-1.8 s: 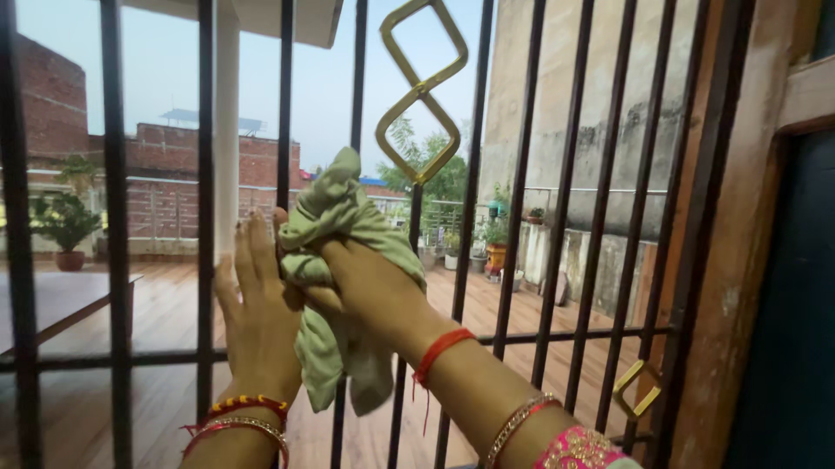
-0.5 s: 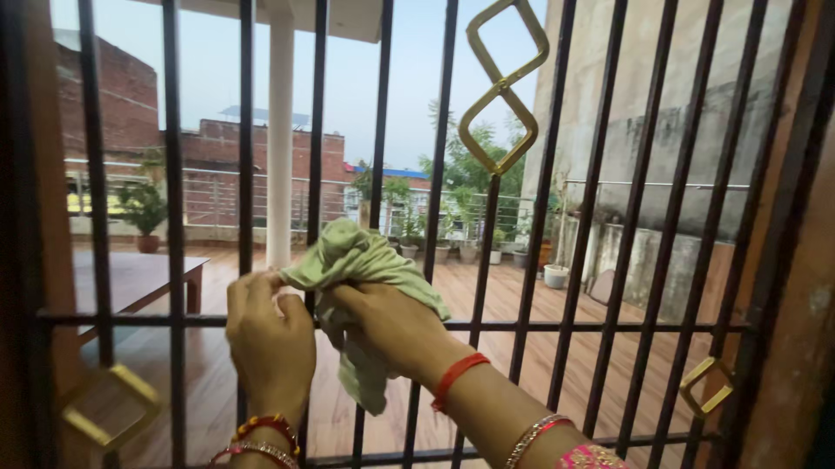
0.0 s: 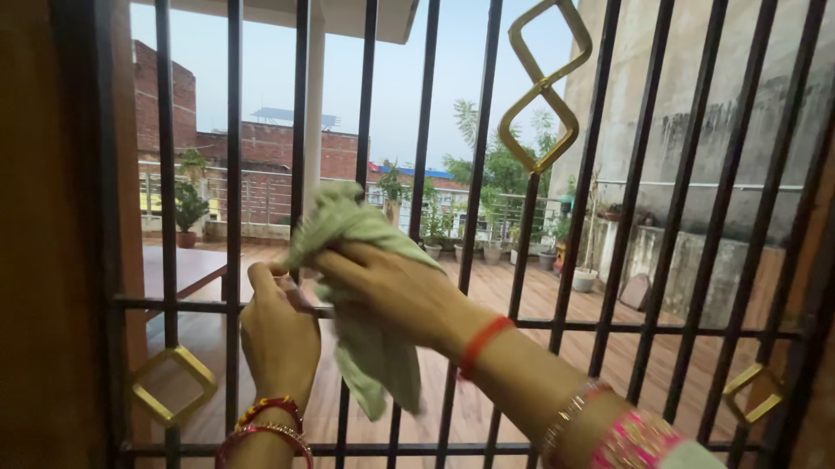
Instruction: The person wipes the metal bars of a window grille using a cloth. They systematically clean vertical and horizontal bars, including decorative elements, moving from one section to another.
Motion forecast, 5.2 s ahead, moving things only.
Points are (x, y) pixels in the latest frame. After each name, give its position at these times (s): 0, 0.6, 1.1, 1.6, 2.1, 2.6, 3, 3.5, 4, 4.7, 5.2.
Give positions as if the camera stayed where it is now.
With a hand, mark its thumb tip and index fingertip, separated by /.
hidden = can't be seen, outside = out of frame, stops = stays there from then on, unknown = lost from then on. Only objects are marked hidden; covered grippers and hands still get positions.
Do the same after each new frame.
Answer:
light green cloth: (355, 240) (340, 293) (330, 285) (313, 296) (303, 297) (373, 277) (389, 313) (440, 293) (431, 319) (505, 288) (537, 240)
left hand: (299, 296)/(283, 277) (262, 286)/(261, 274) (251, 290)/(227, 273) (227, 289)/(213, 277) (221, 297)/(211, 292) (284, 290)/(215, 282) (352, 350)/(322, 292) (396, 338)/(379, 273) (396, 360)/(383, 317) (465, 331)/(460, 304) (487, 286)/(475, 237)
right hand: (341, 305)/(313, 261) (317, 345)/(300, 321) (305, 328)/(281, 320) (294, 357)/(253, 309) (273, 349)/(246, 311) (355, 335)/(329, 295) (373, 367)/(353, 342) (417, 346)/(399, 319) (413, 364)/(398, 345) (488, 337)/(478, 311) (516, 283)/(501, 267)

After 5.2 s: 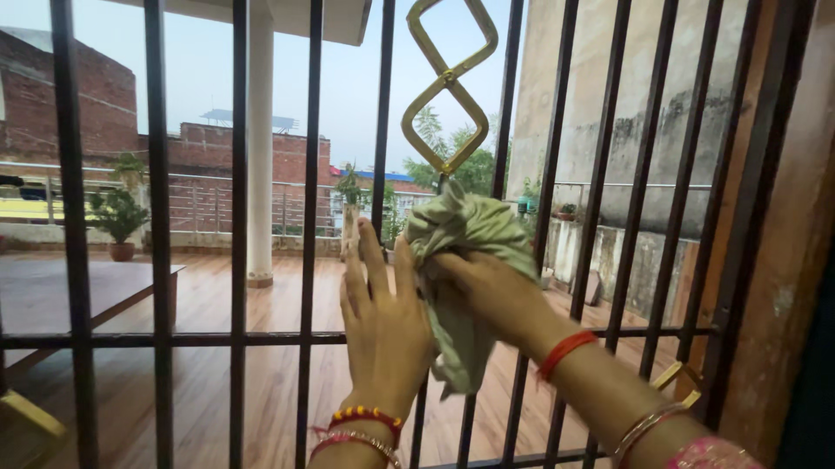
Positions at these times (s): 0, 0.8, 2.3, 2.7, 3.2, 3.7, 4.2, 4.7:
light green cloth: (467, 240) (490, 162) (440, 126) (443, 134) (420, 101) (382, 165) (342, 238) (402, 312)
left hand: (415, 292)/(398, 239) (475, 244)/(460, 189) (429, 175)/(404, 150) (429, 189)/(444, 210) (406, 126)/(409, 152) (355, 159)/(382, 172) (319, 251)/(348, 249) (366, 269)/(371, 289)
right hand: (447, 287)/(431, 270) (482, 213)/(484, 162) (446, 177)/(427, 125) (459, 149)/(462, 130) (441, 179)/(421, 103) (380, 185)/(402, 172) (343, 261)/(363, 249) (375, 283)/(393, 268)

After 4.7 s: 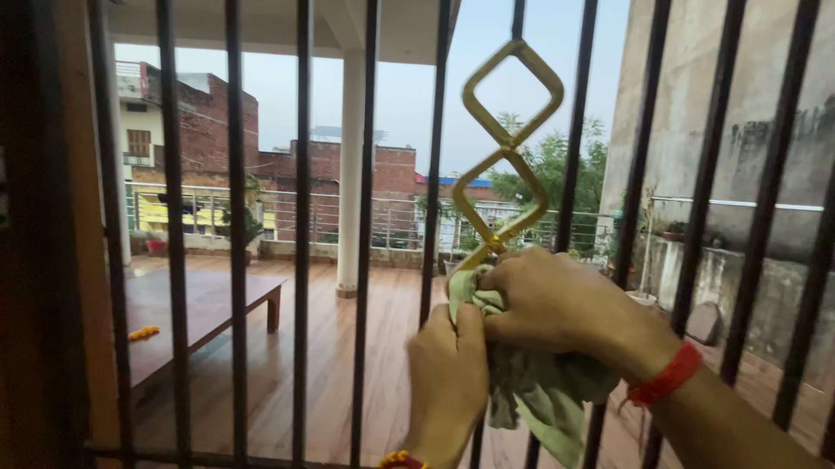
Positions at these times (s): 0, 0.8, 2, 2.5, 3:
light green cloth: (502, 349) (410, 331) (285, 209) (272, 223) (271, 215)
left hand: (465, 301)/(468, 321) (369, 272)/(380, 296) (234, 262)/(288, 296) (219, 278)/(273, 310) (233, 288)/(266, 302)
right hand: (476, 317)/(492, 302) (421, 363)/(400, 313) (291, 250)/(268, 231) (258, 244)/(255, 213) (231, 255)/(213, 226)

